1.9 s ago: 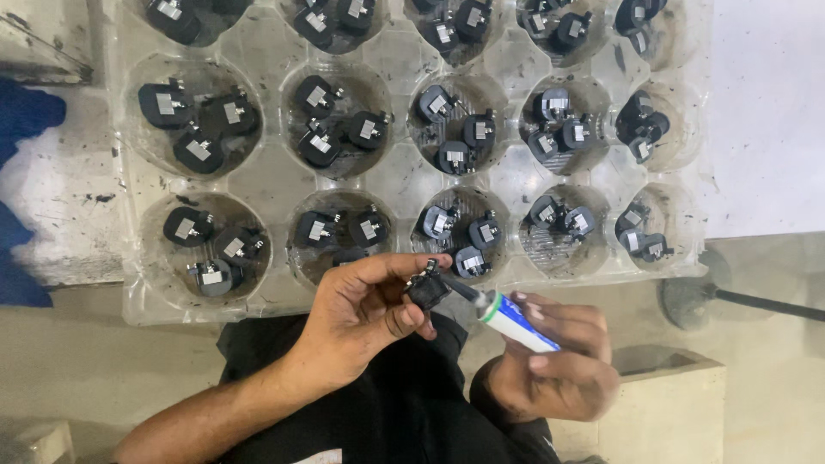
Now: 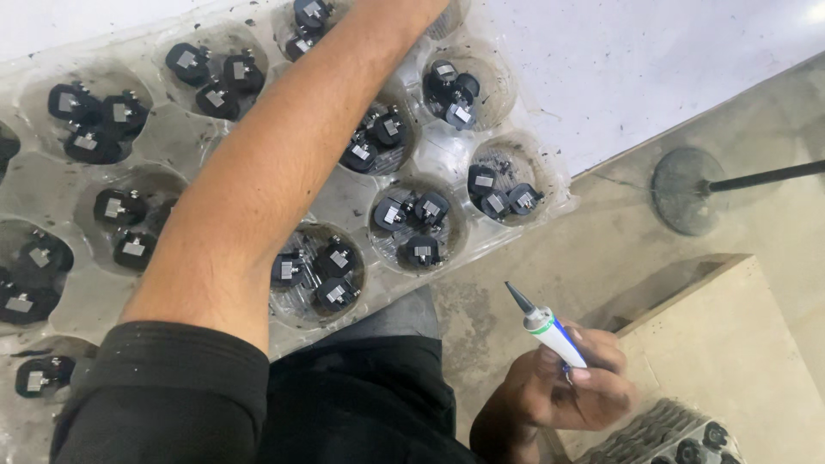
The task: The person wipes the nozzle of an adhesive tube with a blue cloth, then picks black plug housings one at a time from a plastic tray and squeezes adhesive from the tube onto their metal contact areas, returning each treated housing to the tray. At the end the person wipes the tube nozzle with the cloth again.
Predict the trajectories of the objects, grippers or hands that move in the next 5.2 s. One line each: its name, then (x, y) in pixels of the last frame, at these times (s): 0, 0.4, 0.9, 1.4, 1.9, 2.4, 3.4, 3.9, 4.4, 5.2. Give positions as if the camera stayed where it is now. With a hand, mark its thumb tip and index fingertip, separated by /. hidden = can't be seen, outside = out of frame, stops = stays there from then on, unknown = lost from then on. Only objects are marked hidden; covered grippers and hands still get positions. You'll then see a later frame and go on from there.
white and blue adhesive tube: (552, 335) (532, 335) (468, 320) (307, 399) (265, 414) (234, 437) (250, 440) (225, 441) (222, 445) (374, 420)
black plug housing: hidden hidden (276, 365) (112, 431) (76, 424) (96, 422) (98, 437) (112, 438) (106, 443) (310, 66)
left hand: (419, 46)/(421, 18) (415, 47)/(421, 17) (287, 395)/(233, 368) (158, 430)/(108, 405) (110, 423)/(69, 389) (122, 435)/(88, 388) (126, 459)/(106, 397) outside/(146, 388) outside/(141, 400) (311, 99)/(284, 85)
right hand: (552, 340)/(585, 369) (531, 341)/(564, 366) (470, 338)/(507, 345) (302, 409)/(348, 415) (272, 412)/(298, 439) (236, 422)/outside (248, 430)/outside (232, 421)/outside (225, 428)/outside (373, 432)/(418, 450)

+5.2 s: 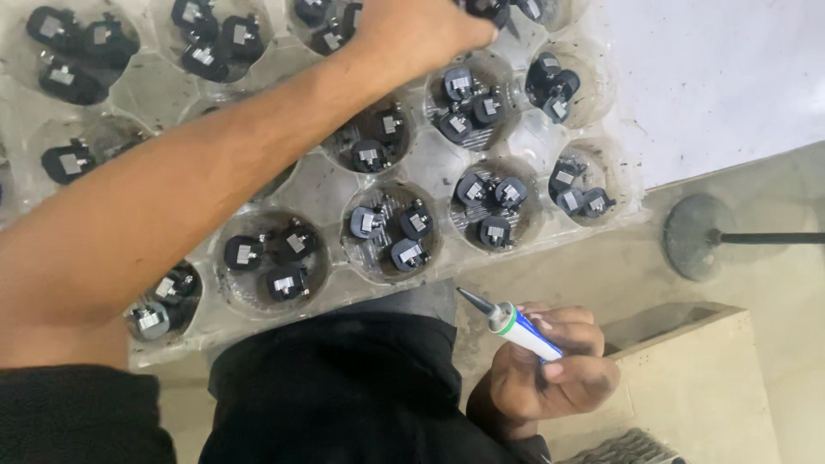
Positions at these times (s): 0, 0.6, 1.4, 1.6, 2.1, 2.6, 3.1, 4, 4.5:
white and blue adhesive tube: (521, 330) (529, 289) (537, 304) (530, 297) (398, 310) (349, 322) (336, 329) (334, 353) (328, 371)
black plug housing: (487, 8) (507, 9) (528, 11) stops
black plug housing: hidden hidden hidden (459, 110) (235, 268) (204, 286) (192, 296) (193, 315) (225, 349)
left hand: (483, 39)/(456, 21) (524, 37)/(517, 17) unknown
right hand: (525, 337)/(562, 361) (528, 293)/(558, 314) (537, 312)/(564, 328) (535, 305)/(559, 319) (403, 313)/(440, 327) (359, 309)/(382, 338) (340, 319)/(364, 349) (333, 344)/(362, 377) (332, 355)/(365, 397)

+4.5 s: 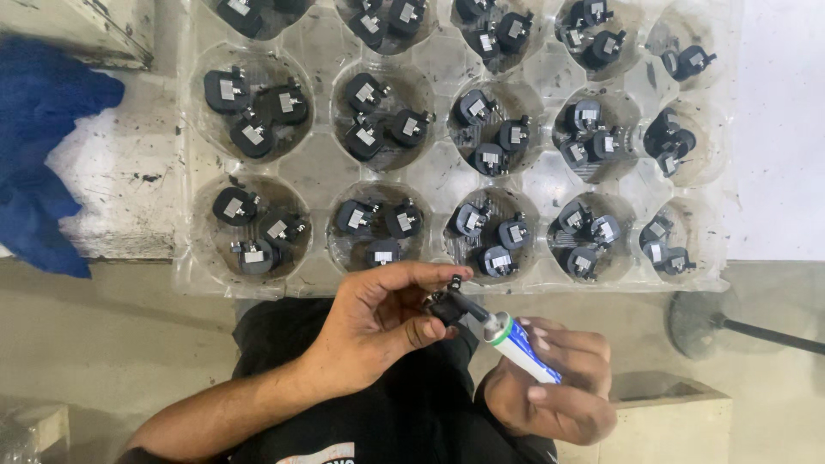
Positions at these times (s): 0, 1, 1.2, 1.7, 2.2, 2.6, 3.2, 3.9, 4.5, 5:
white and blue adhesive tube: (518, 348) (551, 339) (626, 369) (646, 373) (642, 352) (642, 379) (564, 358) (539, 337) (538, 339) (559, 355)
black plug housing: (446, 304) (468, 296) (552, 168) hidden hidden hidden (670, 47) stops
black plug housing: (672, 63) (672, 63) (672, 63) (672, 63) (687, 101) (707, 150) (501, 290) (479, 273) (474, 270) (489, 292)
left hand: (439, 323)/(454, 271) (457, 314)/(477, 271) (549, 196)/(571, 147) (623, 105)/(614, 86) (646, 99)/(636, 87) (689, 172)/(697, 139) (483, 304)/(494, 262) (461, 293)/(488, 244) (462, 294)/(484, 242) (483, 317)/(494, 262)
right hand: (525, 335)/(557, 379) (564, 334)/(594, 370) (632, 372)/(655, 404) (645, 374)/(664, 404) (640, 353)/(658, 381) (642, 385)/(658, 408) (568, 347)/(598, 385) (548, 326)/(563, 366) (544, 331)/(556, 367) (566, 345)/(586, 387)

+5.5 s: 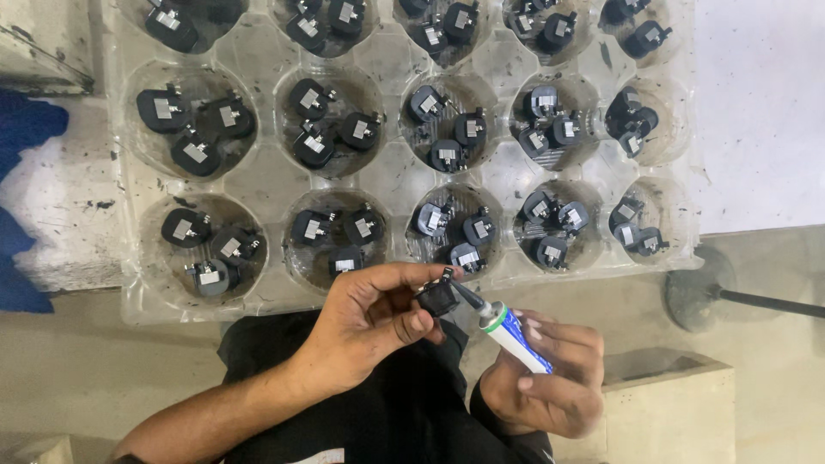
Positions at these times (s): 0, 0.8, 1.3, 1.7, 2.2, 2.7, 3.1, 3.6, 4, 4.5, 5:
white and blue adhesive tube: (513, 338) (608, 377) (626, 392) (637, 367) (623, 364) (624, 381) (624, 387) (633, 402) (555, 372) (485, 363) (472, 354)
black plug housing: (437, 295) (494, 280) hidden hidden hidden hidden hidden hidden hidden (581, 63) (581, 63)
black plug housing: (644, 120) (644, 120) (644, 120) (644, 120) hidden hidden hidden (689, 234) (481, 308) (409, 307) (397, 291)
left hand: (427, 317)/(445, 271) (490, 300)/(506, 247) (602, 113)/(617, 89) unknown
right hand: (518, 322)/(536, 368) (612, 370)/(636, 410) (622, 395)/(647, 425) (634, 365)/(651, 394) (620, 365)/(638, 395) (621, 382)/(638, 411) (622, 389)/(636, 420) (633, 406)/(647, 431) (554, 371)/(589, 400) (497, 354)/(514, 389) (481, 342)/(492, 381)

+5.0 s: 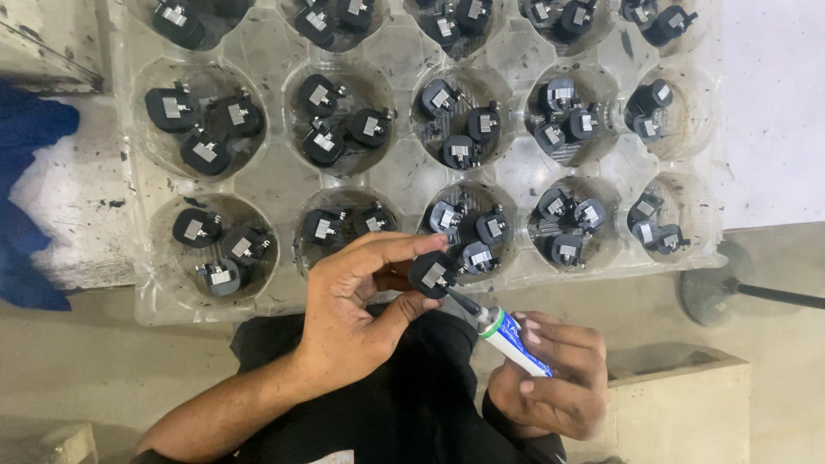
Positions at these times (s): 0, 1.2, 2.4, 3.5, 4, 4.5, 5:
white and blue adhesive tube: (513, 343) (531, 360) (606, 391) (643, 378) (622, 371) (609, 397) (525, 360)
black plug housing: (433, 273) (437, 302) (462, 311) (647, 149) stops
black plug housing: (656, 94) (656, 94) (656, 94) hidden hidden hidden (401, 309)
left hand: (425, 299)/(439, 243) (438, 331)/(447, 271) (460, 335)/(472, 280) (674, 143)/(666, 134) unknown
right hand: (522, 330)/(536, 372) (532, 349)/(563, 392) (612, 386)/(636, 425) (641, 381)/(662, 411) (623, 375)/(640, 406) (607, 404)/(628, 432) (519, 358)/(557, 390)

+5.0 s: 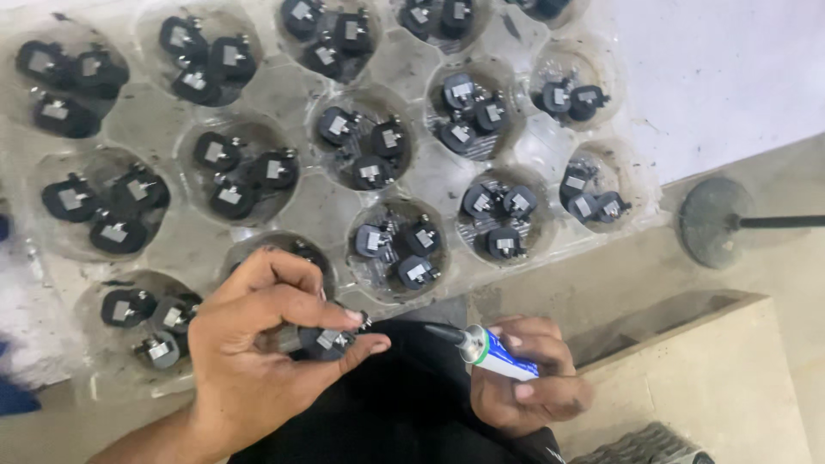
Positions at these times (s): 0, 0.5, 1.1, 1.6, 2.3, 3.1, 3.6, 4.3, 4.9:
white and blue adhesive tube: (496, 356) (409, 357) (400, 363) (405, 367) (409, 361) (454, 358) (607, 391) (626, 365) (636, 379)
black plug housing: (329, 338) (280, 320) (287, 322) (285, 321) (307, 343) (322, 348) (564, 109) (587, 96) (632, 140)
black plug housing: (557, 98) (557, 98) (557, 98) (557, 98) (557, 98) (557, 98) (557, 98) (557, 98) (600, 172)
left hand: (380, 343)/(358, 304) (294, 328)/(266, 290) (296, 344)/(276, 288) (300, 345)/(277, 288) (314, 368)/(317, 301) (323, 377)/(326, 312) (546, 130)/(561, 97) (569, 118)/(578, 96) (608, 197)/(625, 137)
right hand: (490, 355)/(535, 381) (418, 340)/(442, 378) (411, 353)/(429, 390) (412, 358)/(431, 396) (412, 344)/(438, 390) (460, 352)/(502, 386) (608, 393)/(639, 423) (624, 367)/(645, 394) (629, 388)/(651, 410)

